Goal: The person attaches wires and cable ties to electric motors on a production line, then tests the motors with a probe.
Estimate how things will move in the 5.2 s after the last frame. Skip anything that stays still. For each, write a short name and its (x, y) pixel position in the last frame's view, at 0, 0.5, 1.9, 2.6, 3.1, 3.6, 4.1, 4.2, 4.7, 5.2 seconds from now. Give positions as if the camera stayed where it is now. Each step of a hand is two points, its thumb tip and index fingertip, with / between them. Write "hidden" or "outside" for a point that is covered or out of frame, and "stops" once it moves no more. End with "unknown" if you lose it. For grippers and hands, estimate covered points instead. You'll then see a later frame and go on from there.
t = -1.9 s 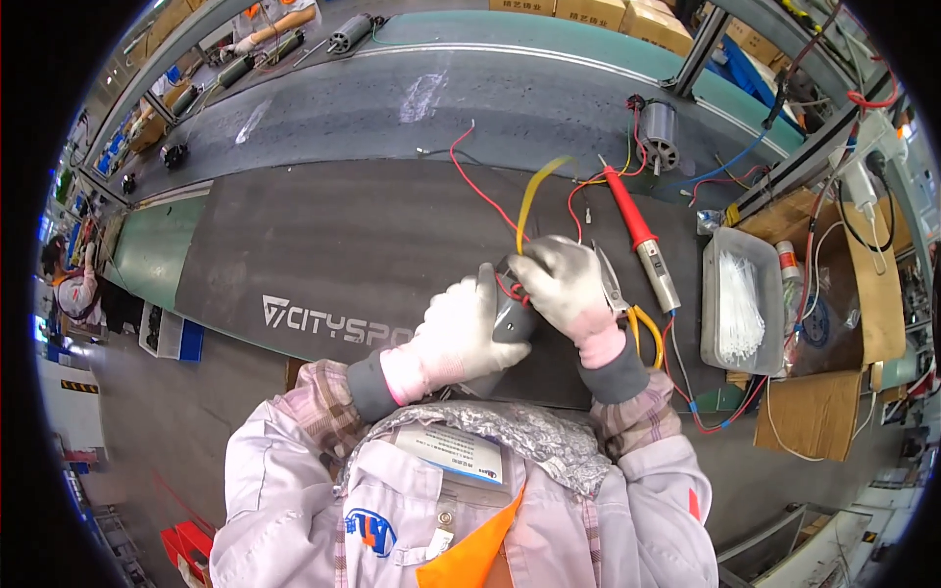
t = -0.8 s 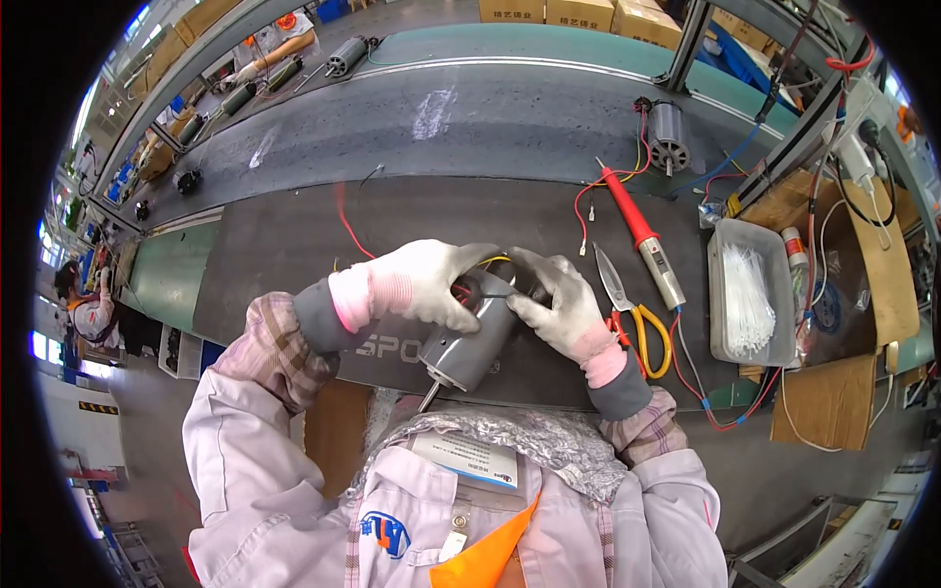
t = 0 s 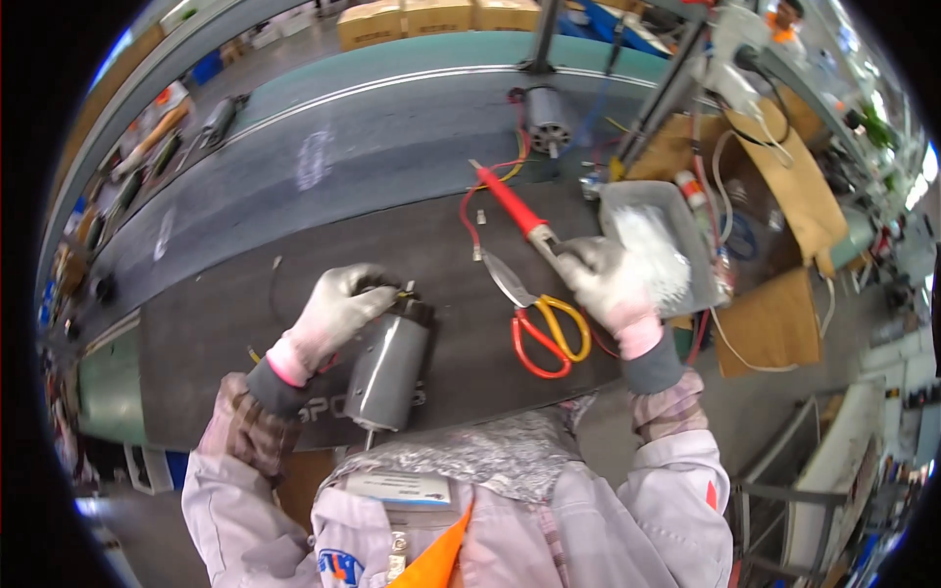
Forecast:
grey cylindrical motor with wires: (391, 365) (401, 361) (390, 372) (385, 376) (379, 376) (380, 378) (383, 382) (383, 382) (384, 382) (390, 376)
white cable tie: hidden hidden (438, 303) (406, 286) (383, 273) (403, 295) (411, 301) (412, 301) (421, 296) (431, 291)
left hand: (391, 291)/(395, 293) (395, 322)/(392, 309) (397, 314)/(401, 299) (403, 274)/(387, 299) (368, 288)/(368, 262) (377, 295)/(384, 280) (383, 307)/(392, 289) (384, 307)/(394, 290) (397, 304)/(410, 288) (397, 319)/(404, 299)
right hand: (563, 270)/(561, 257) (663, 274)/(669, 269) (457, 306)/(458, 294) (405, 335)/(423, 333) (385, 317)/(398, 308) (409, 305)/(405, 302) (409, 311)/(405, 308) (409, 310)/(406, 308) (415, 308)/(413, 317) (457, 287)/(460, 280)

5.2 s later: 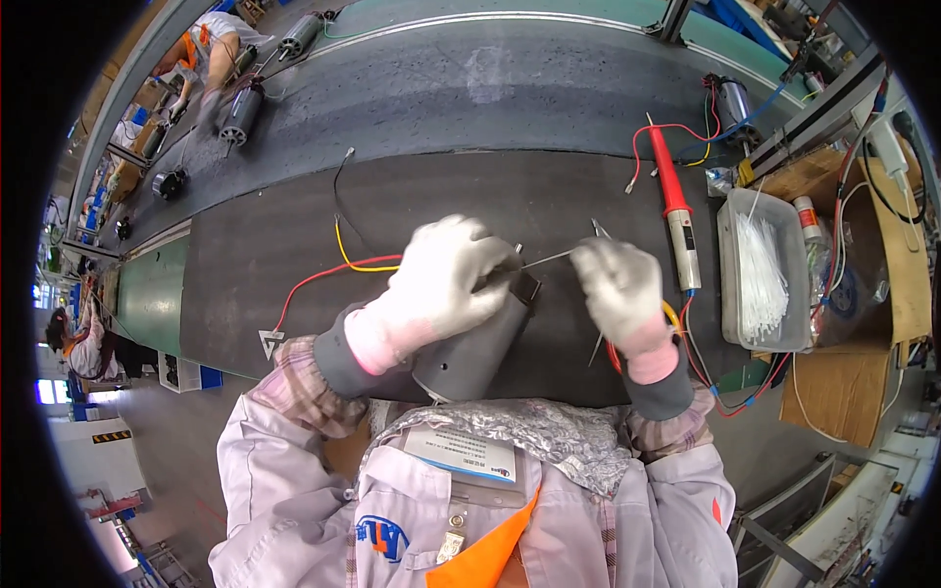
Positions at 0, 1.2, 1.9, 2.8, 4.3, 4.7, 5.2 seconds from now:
grey cylindrical motor with wires: (476, 341) (560, 74) stops
scissors with red and yellow handles: (632, 291) (632, 291) (576, 316) (622, 298) stops
white cable tie: (544, 260) (530, 204) (464, 206) hidden hidden hidden hidden
blue test lead with clip: (756, 112) hidden hidden hidden (712, 349) (728, 366) (730, 388)
left hand: (498, 283)/(511, 262) (505, 293)/(492, 260) (480, 226)/(486, 229) (423, 348)/(417, 241) (507, 244)/(520, 263) (547, 244)/(542, 254) (556, 252)/(551, 259)
right hand: (575, 262)/(578, 254) (622, 287)/(626, 253) (585, 375)/(592, 289) (565, 345)/(580, 333) (551, 338)/(531, 323) (556, 343)/(540, 327) (551, 324)/(539, 305)

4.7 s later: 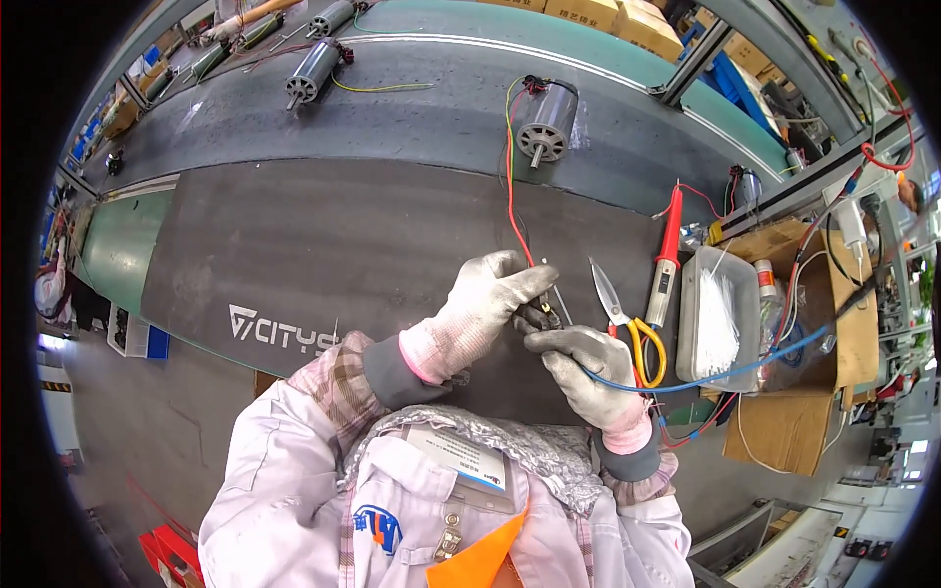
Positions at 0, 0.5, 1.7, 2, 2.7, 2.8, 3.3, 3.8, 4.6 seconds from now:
grey cylindrical motor with wires: (313, 72) (313, 72) (313, 72) (313, 72) (313, 72) (313, 72) (322, 44) (297, 119) (404, 379)
white cable tie: (559, 295) (559, 295) (559, 295) (559, 295) (509, 237) (522, 253) (524, 261) (522, 259) (511, 230)
red and grey test probe: (666, 256) (666, 256) (625, 253) (629, 242) (632, 258) stops
blue test lead with clip: (698, 382) (700, 404) (685, 340) (685, 319) (681, 214) (679, 200) (668, 142) stops
left hand: (547, 271)/(538, 279) (554, 279)/(545, 285) (538, 275)/(537, 281) (655, 321)/(659, 305) (379, 152)/(363, 125) (357, 133)/(334, 103) (328, 91)/(299, 77) (318, 160)/(318, 176) (465, 349)/(432, 269)
right hand: (548, 357)/(534, 342) (544, 340)/(535, 323) (631, 321)/(648, 276) (521, 385)/(522, 353) (514, 305)/(510, 293) (532, 327)/(528, 315) (538, 337)/(539, 321) (540, 320)/(541, 307) (479, 273)/(477, 261)

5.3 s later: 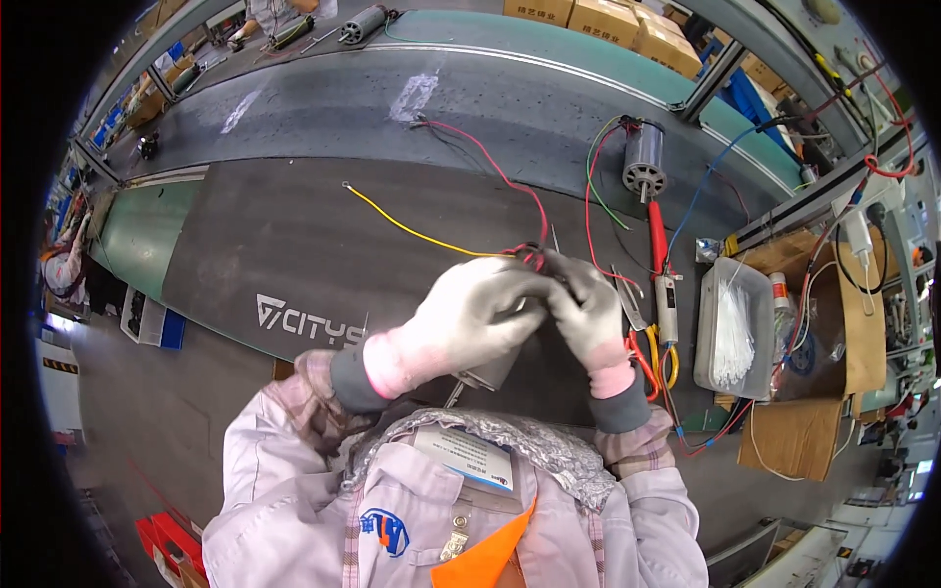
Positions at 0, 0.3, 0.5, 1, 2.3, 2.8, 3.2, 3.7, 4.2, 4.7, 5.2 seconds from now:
grey cylindrical motor with wires: (497, 345) (482, 329) (493, 325) (487, 321) (500, 323) (502, 325) (502, 322) (495, 320) (492, 317) (503, 316) (507, 320)
white cable tie: (556, 240) (556, 240) (556, 240) (556, 240) (583, 299) (548, 290) (538, 287) (529, 258) (521, 229) (537, 258) (556, 266)
left hand: (533, 319)/(545, 285) (547, 279)/(537, 220) (488, 310)/(501, 258) (519, 275)/(511, 237) (525, 262)/(520, 266) (518, 291)/(518, 281) (522, 281)/(517, 274) (529, 242)/(518, 244) (499, 235)/(513, 214) (511, 244)/(523, 234) (524, 257)/(538, 245)
right hand: (551, 284)/(553, 263) (526, 311)/(520, 295) (531, 305)/(527, 267) (527, 285)/(530, 240) (647, 365)/(634, 355) (565, 298)/(554, 286) (542, 308)/(548, 272) (524, 284)/(545, 291) (519, 274)/(532, 273) (543, 272)/(535, 269) (544, 271)/(537, 267)

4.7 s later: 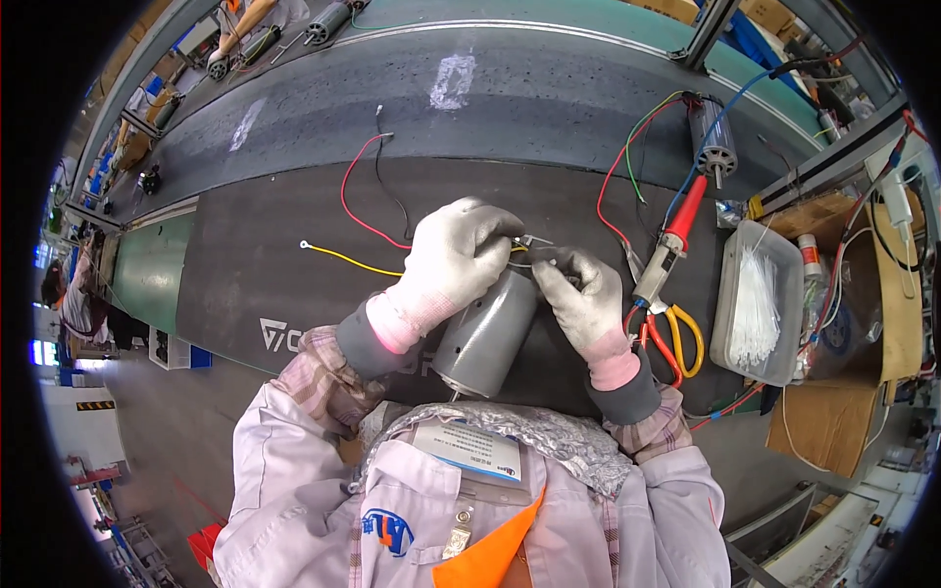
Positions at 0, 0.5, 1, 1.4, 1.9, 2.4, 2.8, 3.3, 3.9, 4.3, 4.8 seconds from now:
grey cylindrical motor with wires: (488, 331) (492, 336) (494, 338) (502, 334) (505, 343) (519, 375) (515, 339) (515, 339) (515, 339) (515, 339) (497, 341)
scissors with red and yellow handles: (656, 307) (656, 307) (656, 307) (656, 307) (656, 307) (656, 307) (656, 307) (661, 314) (600, 343) (644, 322) (598, 317)
white cable tie: (532, 250) (553, 256) (563, 252) (571, 248) (542, 262) (556, 235) (566, 214) (547, 193) (528, 213) (432, 243) hidden
left hand: (498, 240)/(512, 226) (513, 253)/(528, 238) (532, 263)/(546, 250) (523, 270)/(530, 249) (525, 276)/(520, 261) (567, 329)/(565, 315) (531, 285)/(529, 264) (535, 241)/(529, 246) (534, 230)/(538, 227) (413, 272)/(411, 264) (466, 409)/(480, 293)
right hand: (539, 265)/(533, 261) (541, 263)/(535, 258) (546, 264)/(541, 264) (604, 240)/(603, 242) (599, 206)/(565, 206) (602, 177)/(566, 180) (644, 301)/(651, 277) (660, 343)/(679, 288) (592, 382)/(605, 314) (629, 345)/(655, 295) (572, 365)/(583, 369)

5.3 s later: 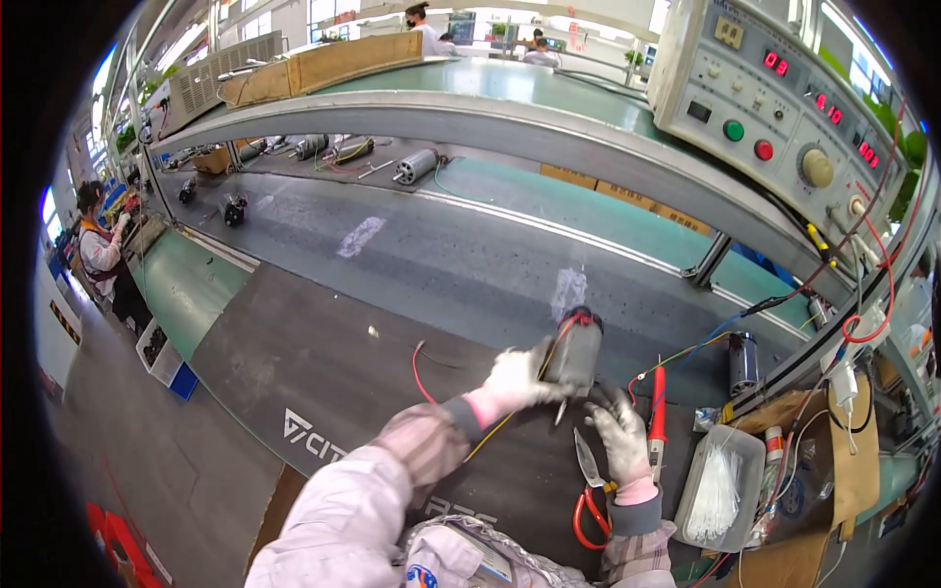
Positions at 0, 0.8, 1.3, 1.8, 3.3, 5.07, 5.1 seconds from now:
grey cylindrical motor with wires: (573, 353) (586, 315) stops
grey cylindrical motor with wires: hidden hidden (325, 242) (325, 242) (325, 242) (353, 216) (359, 215)
blue test lead with clip: (716, 332) (706, 442) (679, 544) (677, 574) (643, 444) hidden hidden
left hand: (559, 395)/(544, 344) (472, 485)/(474, 499) (540, 431)/(548, 441) (567, 457)/(561, 463) (540, 442)/(528, 441) (384, 244)/(384, 229) (389, 249)/(389, 231)
right hand: (592, 414)/(597, 388) (544, 475)/(544, 472) (546, 515)/(533, 500) (549, 513)/(540, 496) (530, 530)/(523, 508) (525, 491)/(525, 479) (524, 490)/(525, 478)

